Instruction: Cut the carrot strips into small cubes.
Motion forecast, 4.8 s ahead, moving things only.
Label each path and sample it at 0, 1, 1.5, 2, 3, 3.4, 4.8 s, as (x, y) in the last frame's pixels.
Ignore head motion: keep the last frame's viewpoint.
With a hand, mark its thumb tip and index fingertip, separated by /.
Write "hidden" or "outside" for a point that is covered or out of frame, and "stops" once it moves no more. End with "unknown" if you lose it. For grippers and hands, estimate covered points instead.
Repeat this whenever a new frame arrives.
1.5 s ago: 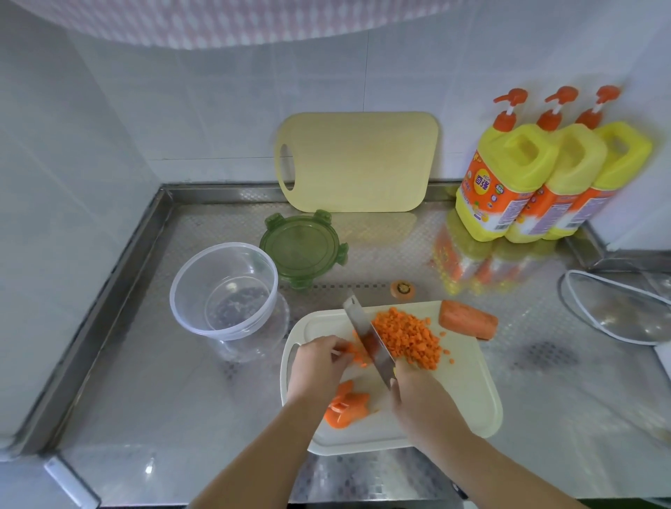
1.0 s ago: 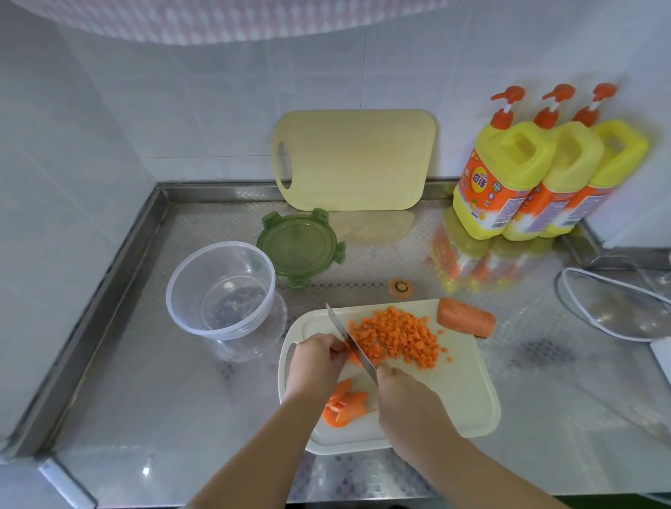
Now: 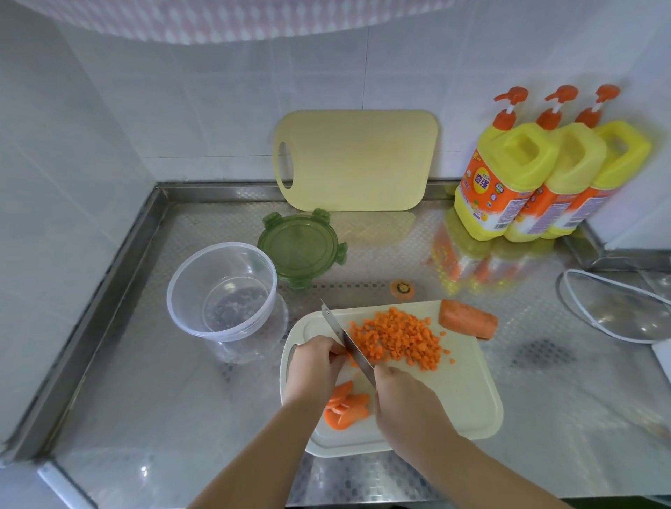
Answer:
kitchen knife with black handle: (363, 361) (393, 354) (375, 367) (400, 363) (397, 358) (400, 358) (382, 358)
small bunch of carrot strips: (345, 356) (366, 357) hidden hidden hidden hidden hidden
stack of carrot slices: (341, 394) (341, 394) (341, 394) (341, 394) (343, 370) (350, 360) (354, 355)
left hand: (338, 350)/(345, 348) (350, 348)/(353, 344) (306, 333)/(313, 327) (324, 352)/(317, 350) (324, 372)/(338, 366) (344, 361)/(343, 343) (346, 351)/(340, 338)
right hand: (381, 379)/(370, 372) (406, 365)/(405, 372) (389, 378)/(397, 393) (419, 374)/(432, 390) (415, 371)/(429, 383) (417, 369)/(430, 383) (393, 369)/(388, 367)

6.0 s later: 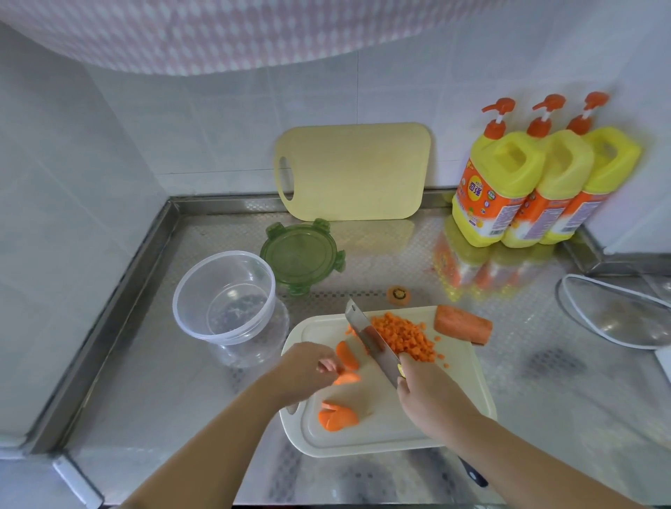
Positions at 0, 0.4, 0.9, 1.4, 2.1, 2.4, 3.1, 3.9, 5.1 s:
kitchen knife with black handle: (386, 359) (379, 356) (365, 364) (369, 364) (367, 358) (361, 363) (360, 362) (356, 365) (355, 366)
left hand: (336, 371)/(344, 372) (335, 349)/(352, 347) (342, 353)/(339, 345) (344, 348)/(338, 345) (337, 351)/(336, 346) (338, 352)/(338, 350) (337, 353)/(343, 357) (336, 353)/(337, 350) (335, 352)/(334, 350)
right hand: (399, 370)/(400, 377) (390, 367)/(389, 373) (381, 379)/(372, 363) (381, 374)/(372, 359) (379, 368)/(368, 352) (375, 375)/(364, 350) (372, 374)/(367, 360) (377, 380)/(365, 356) (375, 378)/(360, 349)

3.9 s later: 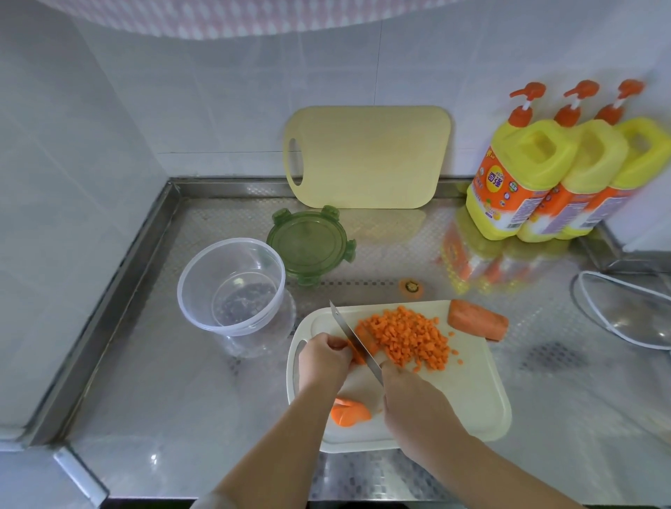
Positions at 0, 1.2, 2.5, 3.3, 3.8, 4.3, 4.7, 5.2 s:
kitchen knife with black handle: (370, 361) (369, 363) (396, 328) (416, 329) (397, 351) (394, 364) (423, 359) (437, 363)
left hand: (347, 347)/(349, 344) (347, 346)/(345, 344) (336, 346)/(346, 340) (357, 345)/(372, 321) (321, 337)/(326, 324) (355, 333)/(359, 331) (365, 319)/(384, 334) (393, 324)/(418, 340)
right hand: (392, 377)/(379, 352) (390, 375)/(374, 344) (409, 344)/(417, 356) (425, 340)/(427, 347) (458, 398)/(431, 370) (450, 408)/(416, 377) (472, 415)/(446, 386) (485, 371)/(450, 350)

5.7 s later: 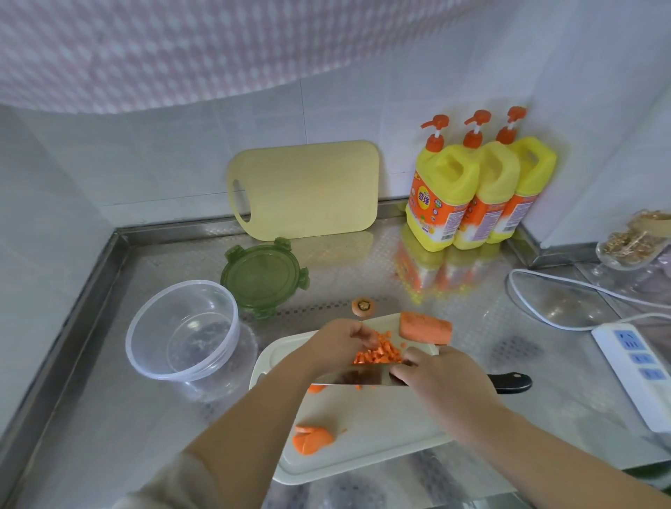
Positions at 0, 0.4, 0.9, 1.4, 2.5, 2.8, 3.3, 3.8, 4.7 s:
kitchen knife with black handle: (383, 376) (386, 362) (354, 379) (341, 387) (351, 385) (350, 386) (345, 382) (338, 390) (339, 385)
left hand: (354, 344)/(376, 347) (290, 349)/(301, 333) (314, 385)/(312, 359) (318, 387)/(302, 368) (312, 373)/(308, 378) (317, 376)/(310, 364) (318, 377)/(308, 368) (318, 374)/(308, 377) (317, 379)/(307, 364)
right hand: (426, 371)/(396, 360) (403, 370)/(413, 384) (368, 382)/(366, 384) (357, 391)/(351, 390) (363, 391)/(356, 385) (364, 394)/(355, 387) (361, 398)/(351, 387) (358, 408)/(344, 393) (353, 400)/(347, 394)

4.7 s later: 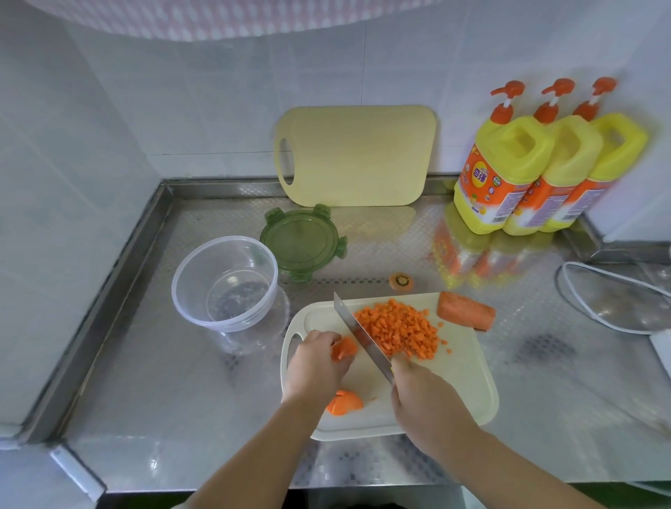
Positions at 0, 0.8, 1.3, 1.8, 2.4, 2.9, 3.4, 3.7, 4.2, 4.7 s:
kitchen knife with black handle: (376, 354) (373, 355) (367, 360) (368, 358) (361, 359) (362, 356) (357, 360) (354, 360) (359, 355) (351, 358)
left hand: (351, 346)/(342, 331) (343, 339)/(339, 338) (343, 340)/(338, 340) (339, 341)/(340, 342) (338, 345)/(338, 341) (335, 346)/(341, 344) (335, 346)/(337, 344) (334, 343)/(337, 344) (332, 353)/(327, 343) (340, 349)/(325, 346)
right hand: (391, 370)/(384, 364) (384, 370)/(382, 380) (387, 377)/(376, 370) (380, 375)/(377, 379) (380, 376)/(368, 366) (375, 371)/(372, 374) (377, 373)/(366, 359) (376, 378)/(364, 367) (374, 370)/(366, 366) (372, 379)/(360, 372)

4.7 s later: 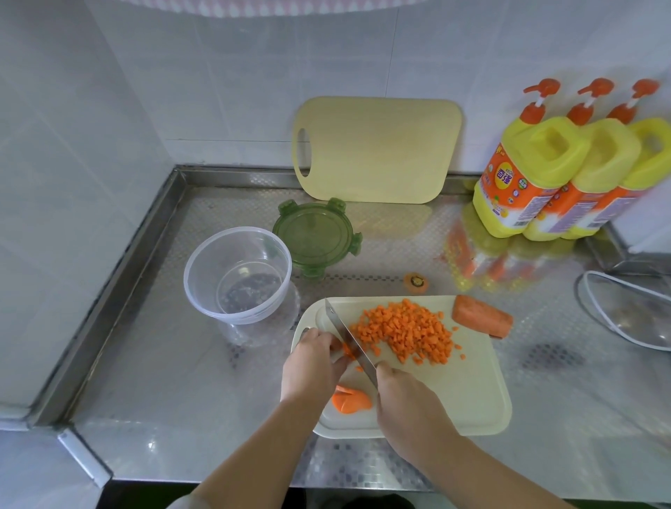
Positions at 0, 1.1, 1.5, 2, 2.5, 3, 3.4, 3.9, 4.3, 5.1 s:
kitchen knife with black handle: (364, 359) (368, 365) (399, 352) (417, 347) (413, 350) (407, 348) (402, 349) (408, 345) (408, 346) (398, 345)
carrot slices: (352, 397) (352, 397) (352, 396) (351, 359) (351, 353) (348, 360) (350, 357) (350, 350) (353, 347) (350, 334)
half-round carrot slice: (347, 405) (347, 405) (347, 405) (347, 405) (347, 405) (347, 405) (352, 399) (349, 366) (355, 352) (353, 336)
left hand: (351, 348)/(336, 344) (311, 346)/(321, 343) (352, 399)/(354, 374) (347, 361)/(352, 355) (349, 351)/(355, 330) (360, 367)/(351, 352) (353, 397)/(349, 389) (354, 360)/(360, 349) (363, 352)/(338, 336) (366, 341)/(343, 330)
right hand: (385, 381)/(372, 374) (381, 375)/(380, 375) (414, 366)/(417, 383) (437, 365)/(452, 378) (430, 364)/(445, 377) (421, 360)/(435, 375) (417, 361)/(428, 374) (427, 359)/(443, 370) (426, 360)/(437, 371) (414, 357)/(416, 368)

